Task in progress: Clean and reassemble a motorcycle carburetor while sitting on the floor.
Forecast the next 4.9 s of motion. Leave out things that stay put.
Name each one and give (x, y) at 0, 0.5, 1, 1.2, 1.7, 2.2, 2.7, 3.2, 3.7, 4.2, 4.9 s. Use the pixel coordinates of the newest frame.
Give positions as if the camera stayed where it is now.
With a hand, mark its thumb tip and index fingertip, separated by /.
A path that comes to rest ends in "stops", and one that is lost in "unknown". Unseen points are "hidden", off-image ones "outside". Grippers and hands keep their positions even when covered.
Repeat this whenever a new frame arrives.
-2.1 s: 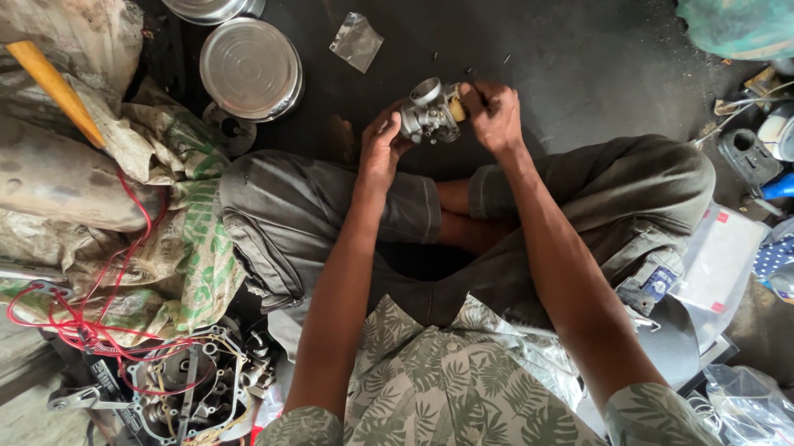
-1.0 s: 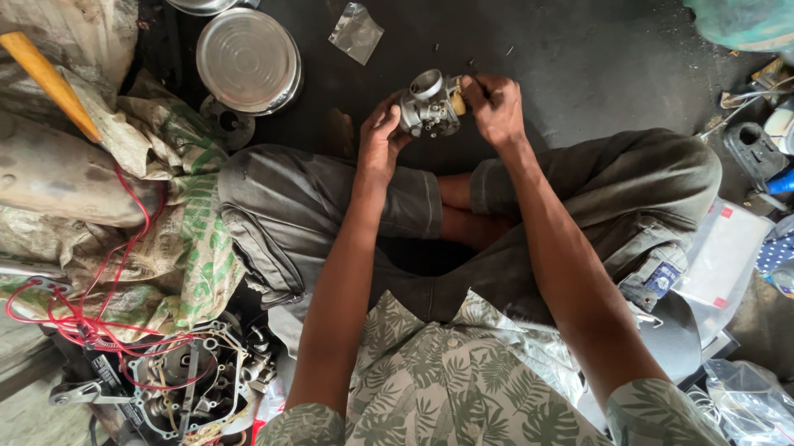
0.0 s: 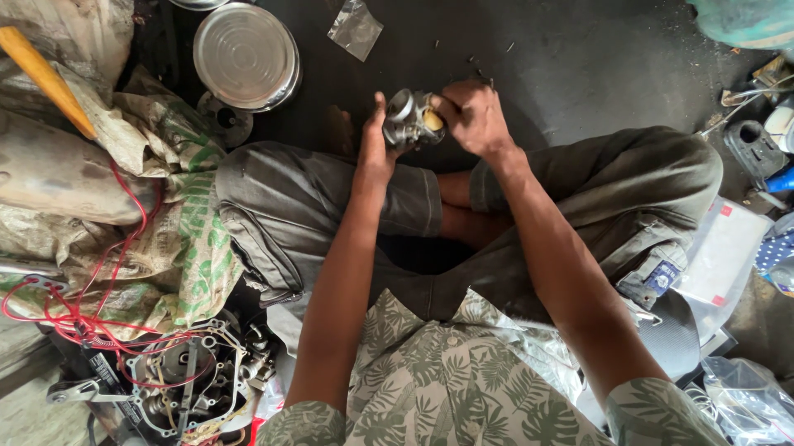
left hand: (375, 97)/(403, 102) (387, 97)/(397, 97) (384, 97)/(398, 98) (387, 98)/(399, 100) (392, 97)/(400, 99) (395, 102)/(395, 102) (392, 101)/(393, 103) (394, 101)/(395, 102) (397, 103)/(396, 104) (394, 100)/(394, 102) (389, 100)/(391, 104)
right hand: (436, 94)/(447, 106) (434, 100)/(446, 111) (440, 104)/(447, 99) stops

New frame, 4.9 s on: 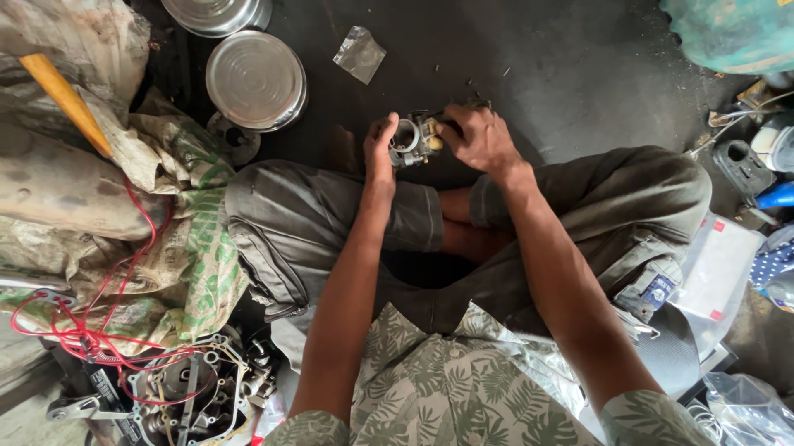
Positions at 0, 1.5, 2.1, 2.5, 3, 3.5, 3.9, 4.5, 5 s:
metal carburetor body with yellow float: (413, 140) (416, 137) (415, 135) (418, 135) (414, 135) (420, 138) (434, 125) (415, 140) (401, 124)
left hand: (393, 116)/(395, 120) (399, 118)/(395, 122) (398, 113)/(398, 120) (408, 115)/(392, 116) (389, 115)/(393, 120) (391, 117)/(400, 120) (411, 127)/(407, 109) (376, 118)/(400, 114) (372, 121)/(384, 115)
right hand: (442, 125)/(446, 120) (446, 121)/(442, 129) (444, 118)/(445, 128) (447, 119)/(444, 130) (444, 101)/(460, 111) (418, 172)/(419, 116) (432, 155)/(441, 110) (415, 171)/(410, 120) (400, 185)/(411, 171)

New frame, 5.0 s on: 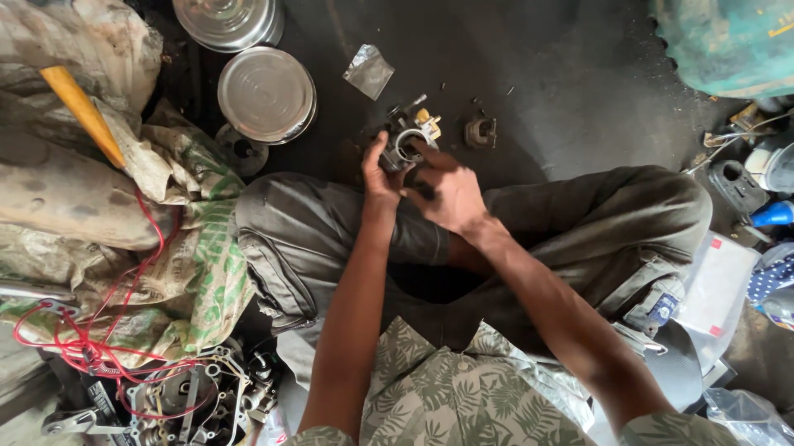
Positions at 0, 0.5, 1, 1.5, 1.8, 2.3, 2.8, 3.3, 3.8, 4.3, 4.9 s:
left hand: (379, 134)/(391, 128) (381, 129)/(396, 125) (368, 130)/(392, 127) (372, 131)/(399, 130) (363, 133)/(381, 122) (369, 129)/(391, 124) (365, 132)/(389, 124) (366, 129)/(388, 125) (371, 128)/(391, 124) (368, 130)/(390, 126) (366, 133)/(387, 127)
right hand: (407, 197)/(418, 183) (396, 196)/(410, 188) (384, 212)/(393, 194) (382, 205)/(394, 190) (365, 238)/(386, 233) (398, 191)/(406, 155) (399, 185)/(423, 137) (400, 197)/(412, 141) (388, 188)/(407, 147) (404, 193)/(411, 147) (388, 220)/(401, 198)

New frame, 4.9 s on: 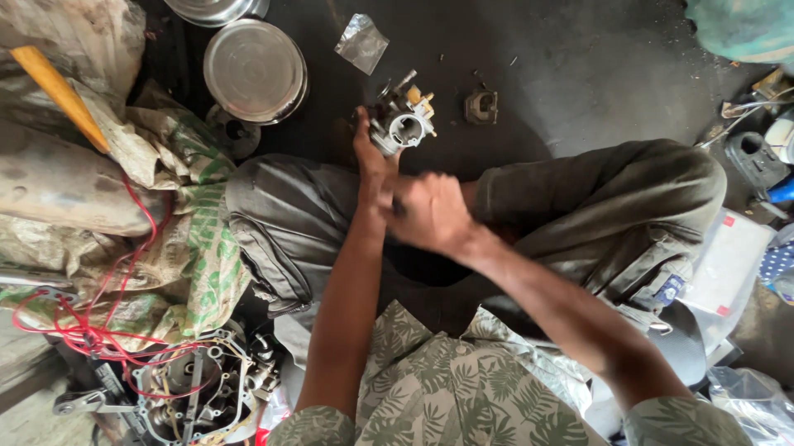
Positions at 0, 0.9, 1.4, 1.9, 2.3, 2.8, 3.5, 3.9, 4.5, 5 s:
right hand: (380, 204)/(393, 181) (391, 181)/(402, 123) (354, 239)/(367, 228) (391, 176)/(409, 119) (392, 180)/(401, 127) (356, 211)/(371, 199) (387, 176)/(407, 127) (365, 208)/(370, 196) (389, 173)/(417, 121) (380, 187)/(405, 133)

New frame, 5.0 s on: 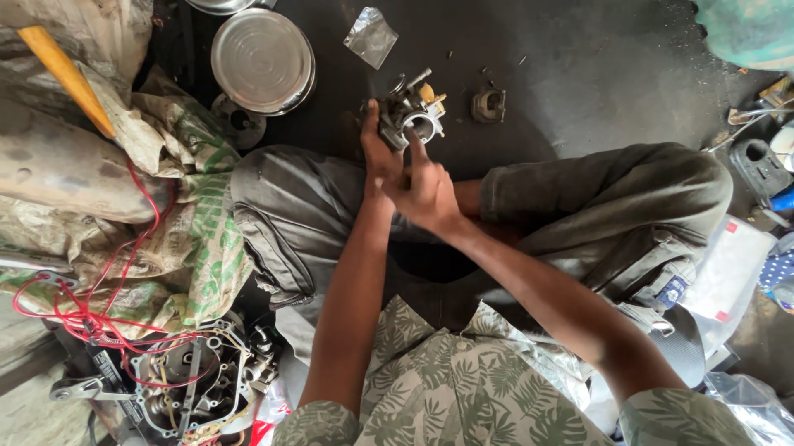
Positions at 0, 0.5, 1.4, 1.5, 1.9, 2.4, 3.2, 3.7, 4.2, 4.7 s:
metal carburetor body with yellow float: (411, 116) (414, 116) (413, 119) (412, 117) (428, 127) (432, 91) (433, 79) (431, 95) (445, 81) (435, 92)
left hand: (370, 103)/(391, 103) (377, 101)/(392, 102) (375, 104)/(392, 104) (375, 103)/(389, 104) (430, 92)/(431, 96) (410, 62)/(419, 65) (426, 53)/(422, 47) (425, 62)/(425, 64) (444, 65)/(437, 42) (409, 63)/(439, 81)
right hand: (388, 181)/(416, 128) (398, 163)/(417, 132) (402, 179)/(419, 133) (414, 158)/(402, 150) (452, 137)/(444, 94) (458, 94)/(459, 77) (451, 86)/(471, 83) (450, 103)/(464, 84) (466, 88)/(466, 88) (459, 105)/(456, 75)

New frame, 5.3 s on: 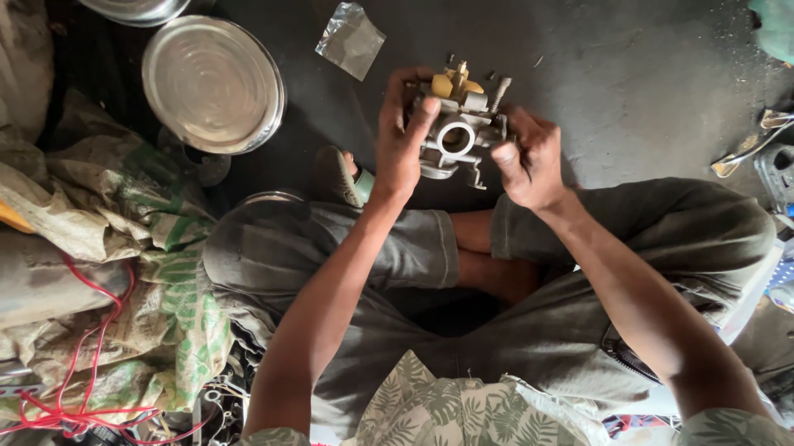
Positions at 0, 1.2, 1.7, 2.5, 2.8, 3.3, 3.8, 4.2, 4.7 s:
left hand: (435, 100)/(430, 75) (427, 91)/(431, 76) (430, 86)/(435, 83) (432, 92)/(436, 84) (433, 94)/(440, 88) (433, 94)/(440, 87) (427, 91)/(437, 88) (431, 89)/(438, 85) (438, 103)/(446, 84)
right hand: (492, 151)/(493, 135) (483, 151)/(498, 124) (466, 159)/(496, 117) (474, 154)/(491, 130) (476, 161)/(500, 139) (485, 146)/(502, 145) (482, 144)/(502, 141) (470, 174)/(500, 129) (495, 145)/(500, 146)

